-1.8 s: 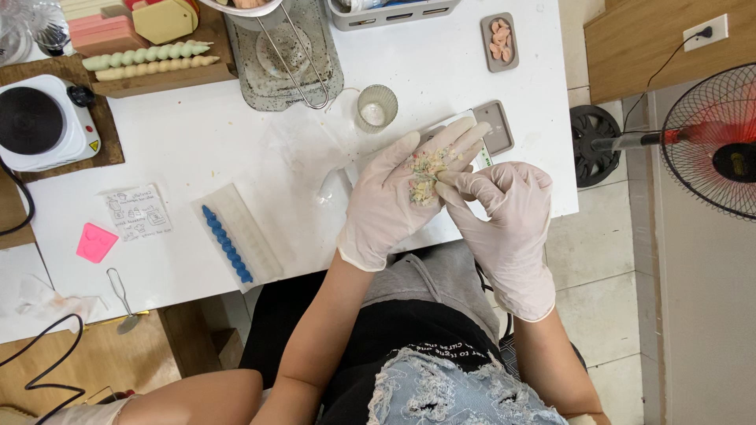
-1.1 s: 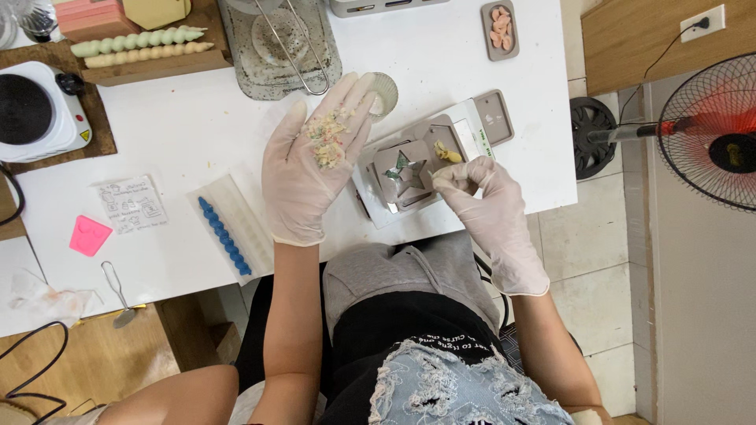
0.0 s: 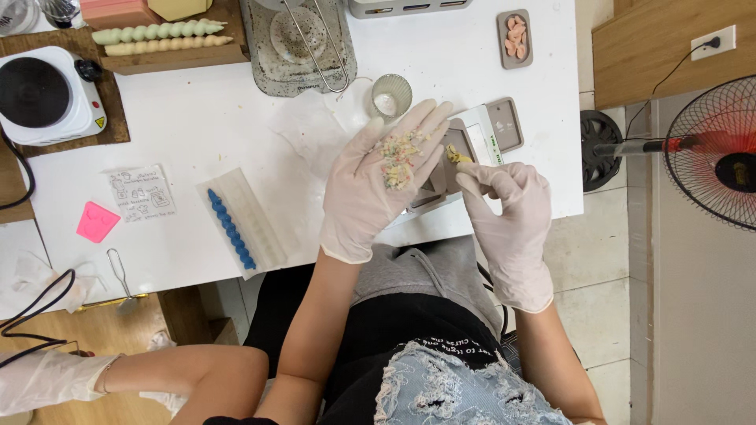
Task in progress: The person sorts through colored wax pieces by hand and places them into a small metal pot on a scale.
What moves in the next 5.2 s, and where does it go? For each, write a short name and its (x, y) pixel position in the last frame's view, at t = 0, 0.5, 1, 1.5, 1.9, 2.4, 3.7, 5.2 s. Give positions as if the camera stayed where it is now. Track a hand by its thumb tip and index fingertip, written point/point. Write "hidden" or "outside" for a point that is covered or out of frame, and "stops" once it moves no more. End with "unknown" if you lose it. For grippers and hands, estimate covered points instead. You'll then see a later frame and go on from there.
handful of colored wax crumbs: (397, 158) (420, 162) (429, 162) (434, 163) (440, 163) (439, 165) (374, 148) (450, 168)
left hand: (373, 122)/(432, 104) (394, 132)/(456, 109) (403, 129)/(464, 111) (411, 132)/(472, 115) (415, 139)/(470, 120) (419, 134)/(478, 122) (352, 121)/(398, 97) (430, 132)/(496, 118)
right hand: (455, 184)/(460, 171) (427, 204)/(429, 188) (430, 200)/(431, 184) (428, 199)/(430, 189) (433, 198)/(443, 190) (435, 202)/(444, 193) (436, 181)/(434, 181) (455, 195)/(459, 177)

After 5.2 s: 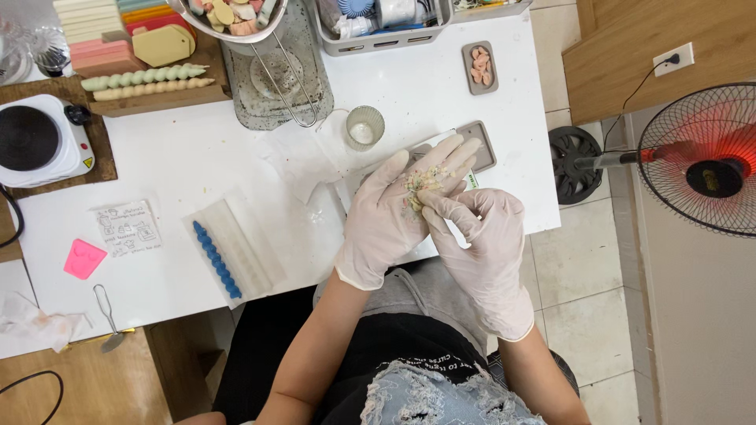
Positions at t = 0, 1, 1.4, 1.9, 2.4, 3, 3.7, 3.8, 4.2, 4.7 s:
handful of colored wax crumbs: (422, 187) (453, 205) (454, 202) (385, 190) (368, 194) (409, 160) (414, 155) (415, 156) (412, 161) (370, 173)
left hand: (400, 155)/(460, 139) (444, 170)/(500, 165) (442, 168)/(494, 163) (364, 164)/(409, 142) (343, 170)/(383, 142) (383, 140)/(430, 111) (392, 141)/(439, 111) (393, 140)/(440, 109) (391, 141)/(438, 111) (348, 155)/(386, 123)
right hand: (429, 212)/(429, 195) (475, 208)/(469, 207) (509, 200)/(496, 196) (459, 179)/(454, 180) (423, 161)/(419, 165) (426, 186)/(427, 169) (426, 180)/(427, 162) (425, 179)/(425, 160) (429, 167)/(428, 157) (429, 159)/(422, 157)

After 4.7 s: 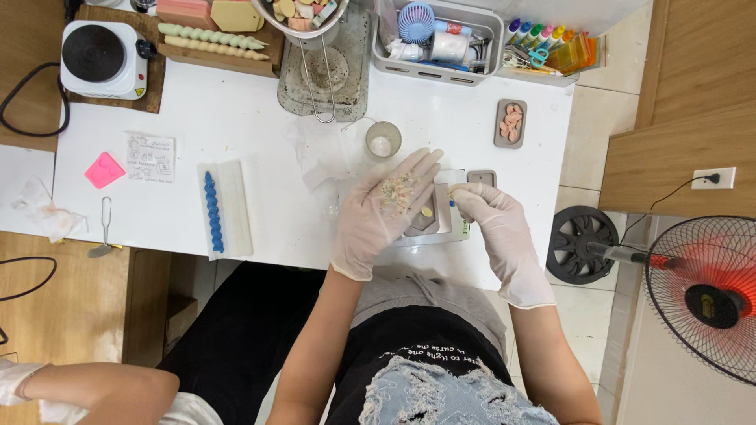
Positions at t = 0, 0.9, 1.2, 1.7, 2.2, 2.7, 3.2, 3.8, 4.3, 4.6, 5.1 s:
handful of colored wax crumbs: (397, 192) (391, 189) (404, 194) (390, 193) (369, 190) (410, 193) (416, 199) (421, 198) (424, 198) (425, 200) (417, 204)
left hand: (381, 170)/(426, 152) (367, 166)/(417, 151) (384, 170)/(436, 158) (371, 170)/(420, 157) (351, 165)/(392, 149) (396, 172)/(447, 156) (405, 173)/(453, 165) (407, 173)/(457, 166) (410, 170)/(465, 165) (410, 172)/(460, 169) (403, 177)/(451, 174)
right hand: (456, 197)/(451, 193) (438, 190)/(440, 174) (428, 191)/(433, 178) (448, 186)/(447, 184) (432, 198)/(433, 194) (425, 203)/(430, 189) (433, 202)/(437, 190) (451, 186)/(458, 177) (449, 194)/(459, 183) (452, 191)/(464, 186) (453, 187)/(459, 195)

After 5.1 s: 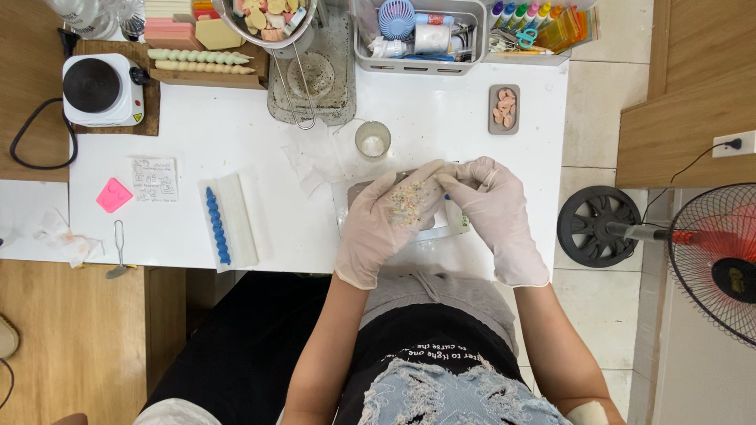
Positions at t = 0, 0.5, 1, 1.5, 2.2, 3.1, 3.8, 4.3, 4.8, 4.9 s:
handful of colored wax crumbs: (405, 202) (329, 194) (326, 197) (338, 161) (355, 159) hidden hidden hidden hidden hidden
small glass cup: (372, 141) (372, 141) (372, 141) (378, 139) (378, 140) (373, 121) (384, 119) (398, 122) (404, 123) (408, 114)
left hand: (388, 176)/(437, 168) (310, 169)/(351, 148) (311, 172)/(351, 154) (334, 144)/(365, 134) (352, 144)/(374, 140) (373, 89)/(398, 116) (416, 50)/(407, 101) (424, 77)/(428, 47) (415, 94)/(432, 48) (378, 22)/(421, 71)
right hand: (441, 182)/(450, 189) (423, 193)/(429, 189) (406, 158)/(410, 126) (383, 166)/(364, 123) (377, 166)/(377, 121) (362, 162)/(366, 110) (364, 137)/(389, 92) (368, 135)/(396, 90) (365, 140)/(398, 83) (377, 136)/(417, 76)

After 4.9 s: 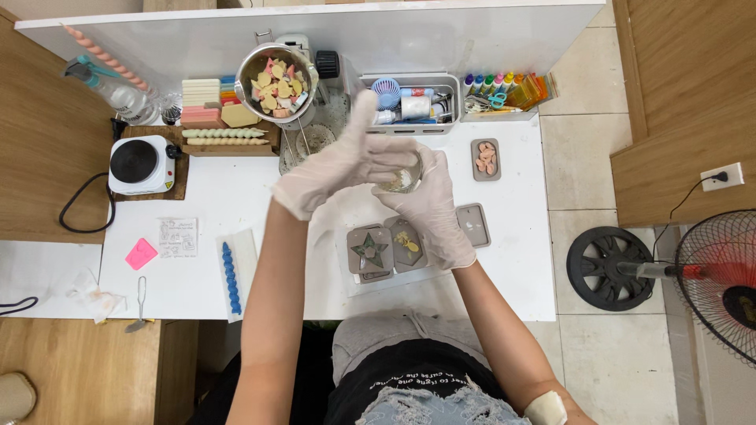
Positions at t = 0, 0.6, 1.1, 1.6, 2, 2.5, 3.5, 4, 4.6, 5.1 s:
small glass cup: (399, 172) (416, 174) (409, 164) (400, 168) (408, 155) stops
long-handled metal pot of wax pieces: (278, 84) (278, 84) (278, 84) (278, 84) (278, 84) (278, 84) (282, 106) (300, 153) (306, 182) (351, 202)
left hand: (368, 104)/(410, 140) (262, 197)/(324, 175) (231, 295)/(257, 306) (285, 338)/(277, 366) (316, 349)/(306, 317) (256, 167)/(268, 168) (284, 157)/(315, 190) (288, 207)/(310, 247) (300, 230)/(324, 271) (334, 251)/(351, 292)
right hand: (376, 193)/(408, 144) (409, 191)/(423, 154) (407, 176)/(411, 144) (396, 176)/(407, 123) (420, 165)/(424, 146) (364, 139)/(369, 124) (385, 162)/(382, 164) (405, 255)/(408, 249) (379, 292)/(384, 225) (373, 224)/(379, 203)

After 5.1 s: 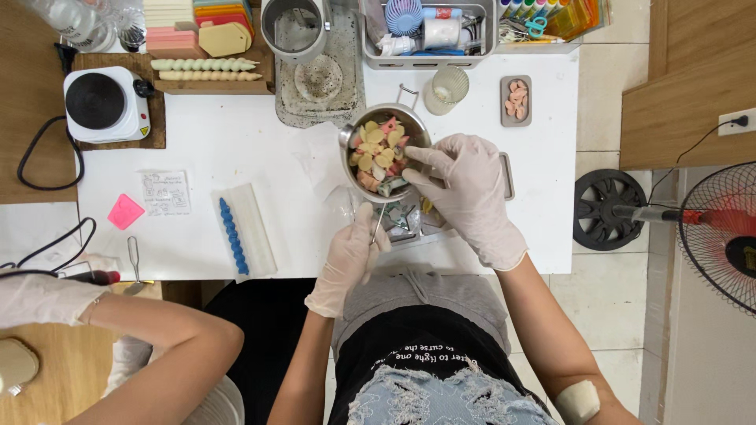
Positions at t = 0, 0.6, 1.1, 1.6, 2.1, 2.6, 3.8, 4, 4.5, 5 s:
long-handled metal pot of wax pieces: (385, 152) (416, 163) (416, 163) (383, 155) (391, 158) (406, 169) (381, 166) (381, 165) (381, 167) (381, 180)
yellow wax piece: hidden hidden (413, 168) (447, 177) (443, 185) hidden hidden hidden hidden hidden
yellow wax piece: hidden hidden hidden hidden hidden (428, 154) (442, 198) (445, 189) (434, 183) (430, 182)
left hand: (361, 207)/(382, 248) (391, 217)/(398, 258) (390, 216)/(399, 256) (363, 207)/(376, 247) (372, 213)/(384, 251) (382, 220)/(391, 262) (361, 218)/(373, 253) (361, 214)/(374, 252) (362, 218)/(377, 256) (368, 228)/(393, 266)
right hand: (409, 176)/(414, 151) (417, 184)/(414, 160) (419, 181)/(422, 160) (455, 184)/(455, 171) (447, 177)/(449, 165) (424, 165)/(432, 151) (446, 198)/(451, 200) (445, 198)/(450, 199) (446, 194)/(442, 180) (451, 198)/(443, 178)

